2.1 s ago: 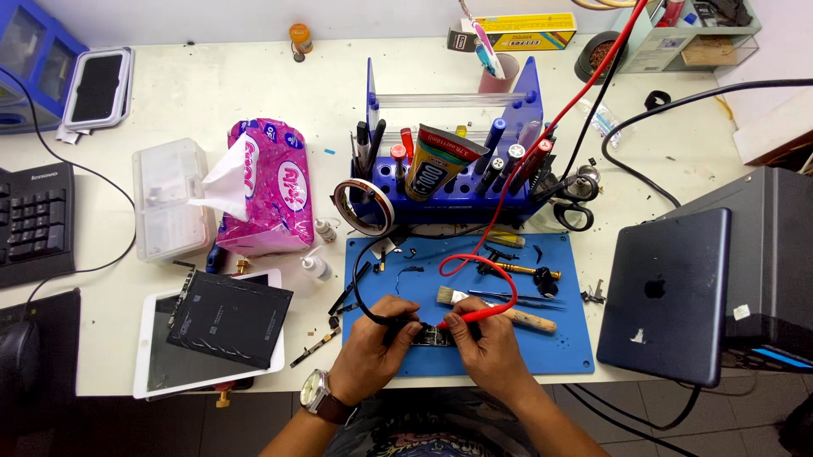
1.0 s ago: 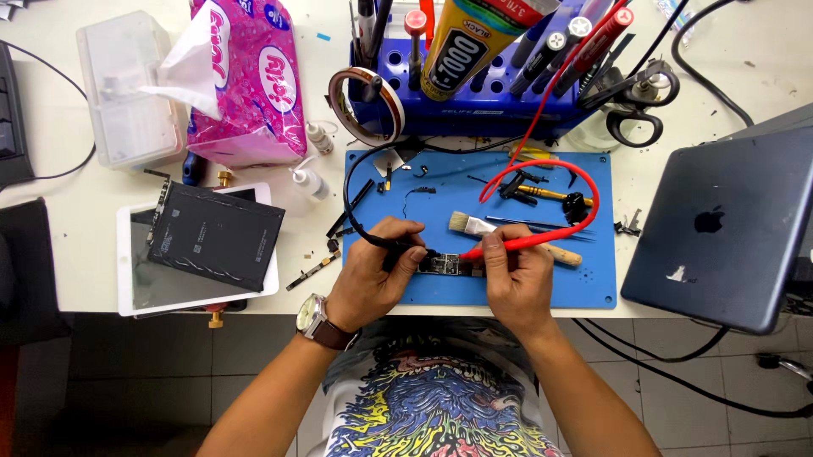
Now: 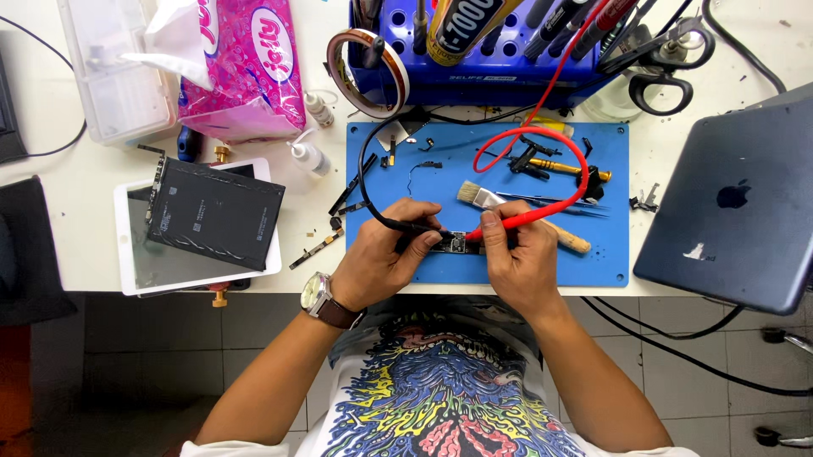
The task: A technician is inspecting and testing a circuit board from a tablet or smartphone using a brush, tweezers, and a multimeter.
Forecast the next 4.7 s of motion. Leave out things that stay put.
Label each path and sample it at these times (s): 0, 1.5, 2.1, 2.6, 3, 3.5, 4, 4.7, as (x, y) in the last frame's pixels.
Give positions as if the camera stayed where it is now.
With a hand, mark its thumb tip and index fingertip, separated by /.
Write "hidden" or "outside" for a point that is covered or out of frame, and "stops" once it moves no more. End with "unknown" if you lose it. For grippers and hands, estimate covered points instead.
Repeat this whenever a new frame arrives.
black multimeter probe: (413, 228) (415, 231) (417, 232) (408, 228) (377, 217) (371, 209) (360, 219) (357, 218)
red multimeter probe: (513, 222) (505, 224) (505, 227) (511, 225) (522, 227) (501, 227) (496, 254) (483, 260)
narrow tablet circuit board: (455, 242) (455, 242) (455, 242) (455, 242) (455, 242) (455, 242) (434, 242) (432, 242)
left hand: (436, 231)/(441, 209) (438, 240)/(443, 216) (439, 237)/(446, 220) (432, 232)/(438, 213) (381, 203)/(391, 181) (377, 196)/(384, 177) (360, 193)/(375, 177) (354, 192)/(372, 178)
right hand: (490, 212)/(488, 229) (478, 219)/(478, 229) (483, 216)/(482, 231) (488, 214)/(487, 230) (507, 213)/(501, 229) (476, 228)/(472, 219) (461, 251)/(454, 237) (464, 263)/(458, 248)

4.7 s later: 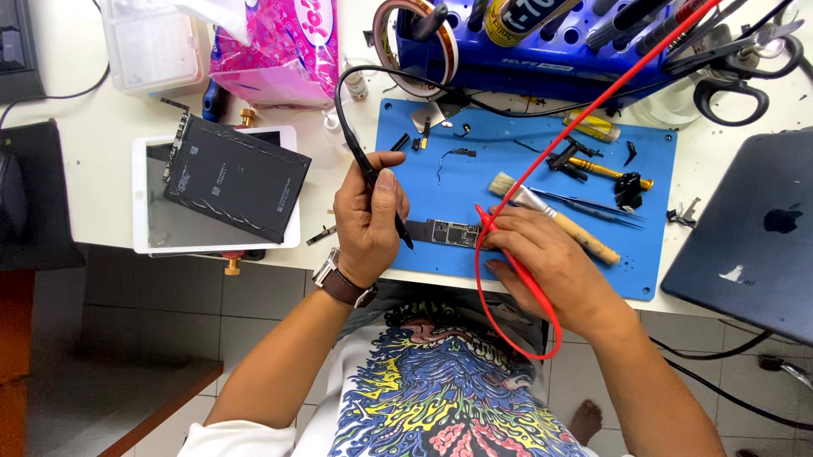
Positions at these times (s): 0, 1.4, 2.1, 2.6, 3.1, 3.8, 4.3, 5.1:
black multimeter probe: (384, 201) (379, 201) (377, 202) (383, 204) (416, 206) (423, 203) stops
red multimeter probe: (512, 260) (571, 215) (565, 220) (547, 234) (558, 225) (573, 217) (525, 264) (578, 243)
narrow tablet circuit board: (455, 235) (480, 216) (477, 217) (466, 222) (474, 225) (472, 232) stops
wooden-handled brush: (555, 220) (555, 220) (555, 220) (555, 220) (555, 220) (555, 220) (555, 220) (609, 182)
left hand: (384, 173)/(404, 160) (379, 182)/(400, 165) (379, 183)/(397, 166) (388, 189)/(399, 173) (423, 189)/(445, 171) (434, 197)/(445, 178) stops
right hand: (490, 260)/(486, 244) (541, 201)/(547, 194) (537, 208)/(535, 197) (516, 217)/(514, 211) (523, 218)/(521, 205) (542, 220)/(543, 193) (502, 290)/(479, 242) (559, 246)/(541, 198)

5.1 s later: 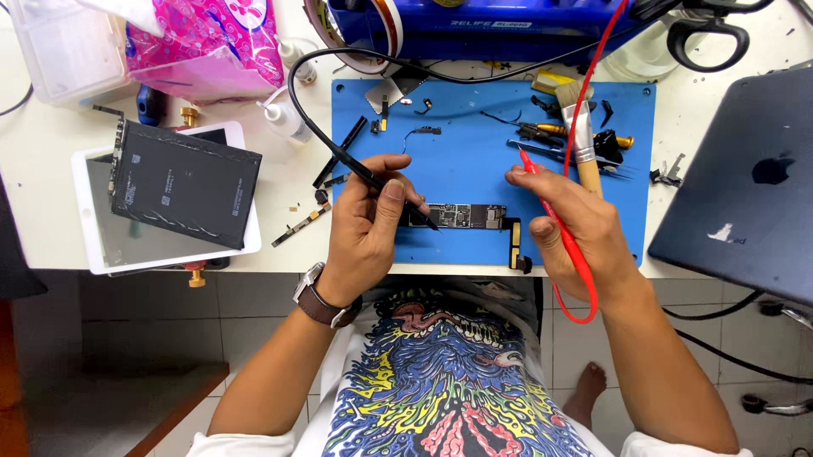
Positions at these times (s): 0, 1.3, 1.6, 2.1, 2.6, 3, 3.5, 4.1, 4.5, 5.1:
black multimeter probe: (387, 190) (392, 193) (391, 192) (400, 196) (402, 203) (402, 202) (401, 204) (408, 212) (410, 212) (418, 214)
red multimeter probe: (555, 218) (508, 246) (508, 245) (517, 249) (511, 243) stops
wooden-handled brush: (583, 150) (555, 176) stops
left hand: (395, 185)/(409, 161) (413, 192)/(416, 170) (412, 193)/(415, 171) (421, 196)/(425, 170) (428, 204)/(431, 181) (432, 205)/(433, 189) (428, 205)/(429, 206) (435, 209)/(428, 203) (436, 211)/(427, 202) (442, 217)/(436, 209)
right hand: (534, 224)/(514, 174) (471, 222)/(475, 239) (469, 221)/(473, 240) (473, 223)/(477, 243) (463, 223)/(474, 243) (461, 227)/(470, 246) (462, 228)/(469, 245) (466, 231)/(472, 245) (464, 227)/(464, 241) (464, 223)/(466, 241)

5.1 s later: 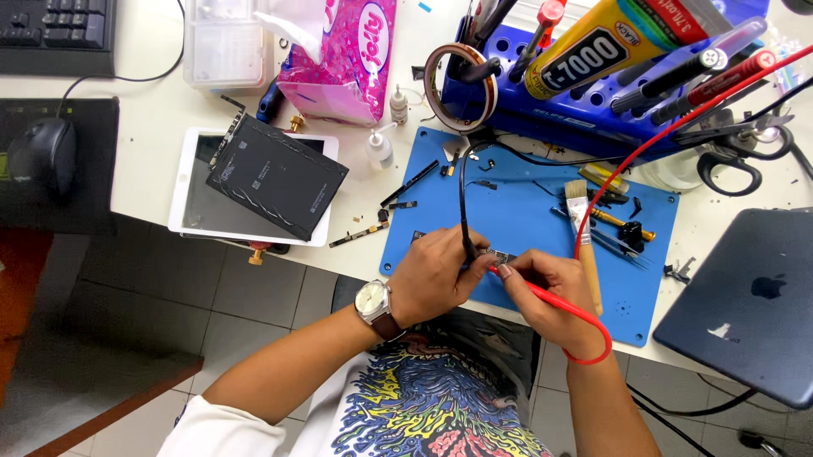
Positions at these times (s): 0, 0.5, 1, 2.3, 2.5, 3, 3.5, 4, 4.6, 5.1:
black multimeter probe: (469, 249) (462, 244) (458, 244) (457, 225) (467, 231) (468, 226) (463, 223) (438, 221) (442, 223) (450, 223)
red multimeter probe: (540, 293) (538, 292) (542, 293) (690, 341) (689, 340) (605, 318) (606, 276) (567, 281) (558, 283) (560, 285)
left hand: (489, 256)/(485, 248) (486, 252)/(480, 244) (485, 250)/(480, 241) (475, 242)/(486, 213) (488, 253)/(499, 223) (484, 235)/(494, 226) (482, 232)/(482, 223) (454, 229)/(458, 222) (470, 235)/(462, 231) (482, 238)/(470, 233)
right hand: (505, 267)/(503, 282) (504, 266)/(504, 281) (506, 267)/(506, 280) (647, 330)/(663, 342) (636, 324)/(641, 324) (667, 299)/(585, 305) (578, 265)/(584, 266) (528, 261)/(533, 256) (527, 265)/(526, 265) (526, 265)/(525, 269)

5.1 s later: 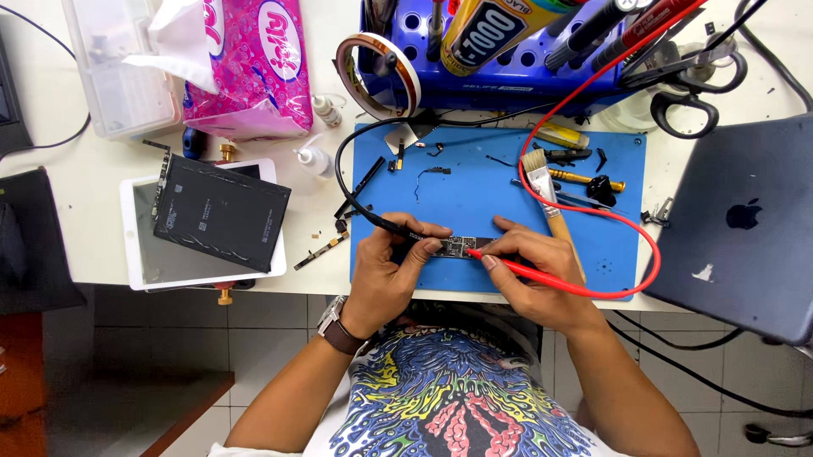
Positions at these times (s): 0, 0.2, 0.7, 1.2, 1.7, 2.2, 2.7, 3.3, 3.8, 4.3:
black multimeter probe: (399, 230) (398, 230) (398, 232) (397, 231) (404, 236) (408, 235) (452, 263) (481, 263) (464, 243) (492, 212)
red multimeter probe: (521, 270) (517, 272) (509, 272) (508, 273) (509, 279) (509, 278) (543, 294) (525, 306) (498, 249) (506, 216)
left hand: (434, 238)/(421, 235) (433, 236)/(422, 233) (433, 236)/(423, 236) (434, 236)/(424, 236) (437, 243)/(431, 238) (439, 241)/(433, 236) (458, 280)/(476, 239) (471, 295)/(509, 239) (515, 275)/(462, 162) (502, 226)/(519, 149)
right hand: (484, 256)/(484, 260) (478, 259)/(479, 261) (470, 260)/(473, 262) (470, 259)/(471, 263) (469, 263)/(468, 266) (469, 262)/(468, 265) (497, 274)/(475, 232) (470, 306)/(480, 205) (452, 254)/(455, 155) (460, 278)/(477, 257)

